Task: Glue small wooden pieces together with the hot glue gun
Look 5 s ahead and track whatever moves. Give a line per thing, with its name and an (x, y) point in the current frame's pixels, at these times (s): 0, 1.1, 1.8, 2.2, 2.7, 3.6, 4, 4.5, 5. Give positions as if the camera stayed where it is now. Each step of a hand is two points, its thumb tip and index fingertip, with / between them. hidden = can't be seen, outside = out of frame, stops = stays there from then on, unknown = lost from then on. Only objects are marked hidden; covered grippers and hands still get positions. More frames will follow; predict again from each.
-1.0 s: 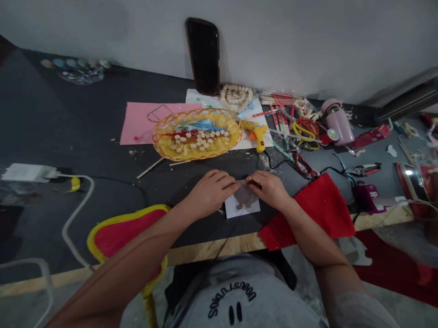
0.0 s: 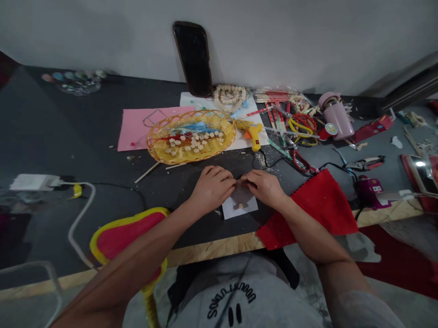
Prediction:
left hand: (234, 185)/(234, 185) (232, 186)/(234, 184) (233, 185)/(234, 185) (232, 185)/(234, 183) (232, 186)/(233, 184) (232, 187)/(234, 185) (231, 186)/(232, 185) (226, 198)/(233, 193) (226, 197)/(233, 193)

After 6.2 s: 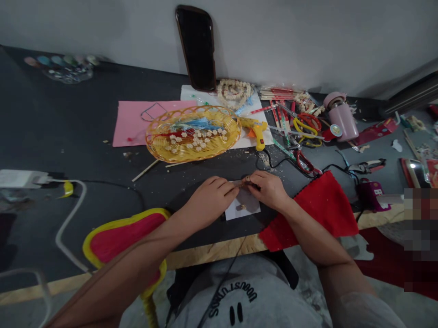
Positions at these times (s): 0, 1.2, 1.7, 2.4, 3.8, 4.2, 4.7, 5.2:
left hand: (228, 196)/(235, 193) (223, 188)/(228, 188) (230, 194)/(238, 191) (237, 186)/(237, 183) stops

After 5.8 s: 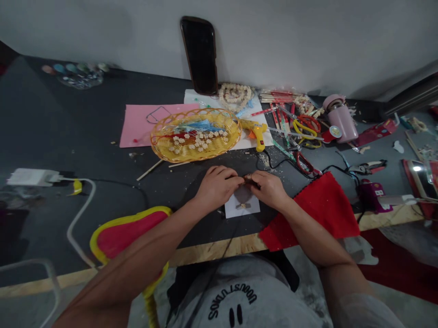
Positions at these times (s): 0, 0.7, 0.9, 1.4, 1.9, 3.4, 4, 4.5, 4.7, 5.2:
small wooden piece: (248, 180) (245, 179) (246, 180) (248, 180) (259, 170) (227, 119) (247, 180) stops
right hand: (249, 184)/(245, 183) (249, 183)/(243, 184) (250, 182)/(244, 184) (250, 183)/(244, 183) (260, 175)/(252, 173) (231, 126)/(225, 122) (252, 182)/(248, 183) stops

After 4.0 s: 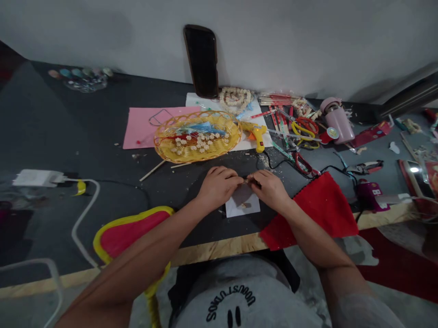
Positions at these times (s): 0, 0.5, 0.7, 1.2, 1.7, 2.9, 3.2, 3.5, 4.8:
small wooden piece: (248, 180) (248, 181) (248, 181) (248, 181) (254, 176) (250, 158) (251, 180) stops
right hand: (252, 182)/(248, 183) (250, 183)/(248, 184) (251, 184)/(248, 184) (251, 184)/(247, 185) (251, 185)/(248, 179) (248, 165)/(246, 165) (256, 184)/(255, 187) (255, 185)/(253, 186) (253, 186)/(251, 184)

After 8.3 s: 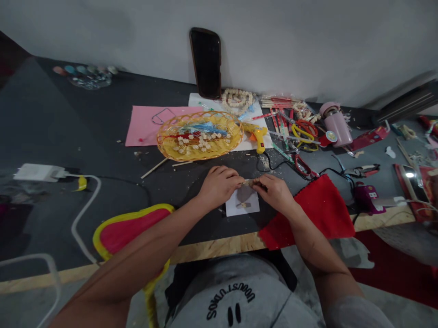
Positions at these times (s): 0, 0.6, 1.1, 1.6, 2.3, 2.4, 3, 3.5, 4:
right hand: (254, 185)/(254, 188) (255, 186)/(255, 187) (256, 183)/(255, 185) (255, 181)/(253, 184) (253, 184)/(247, 184) (253, 184)/(248, 184) (253, 185)/(246, 184) (253, 186)/(247, 188) (253, 186)/(246, 188)

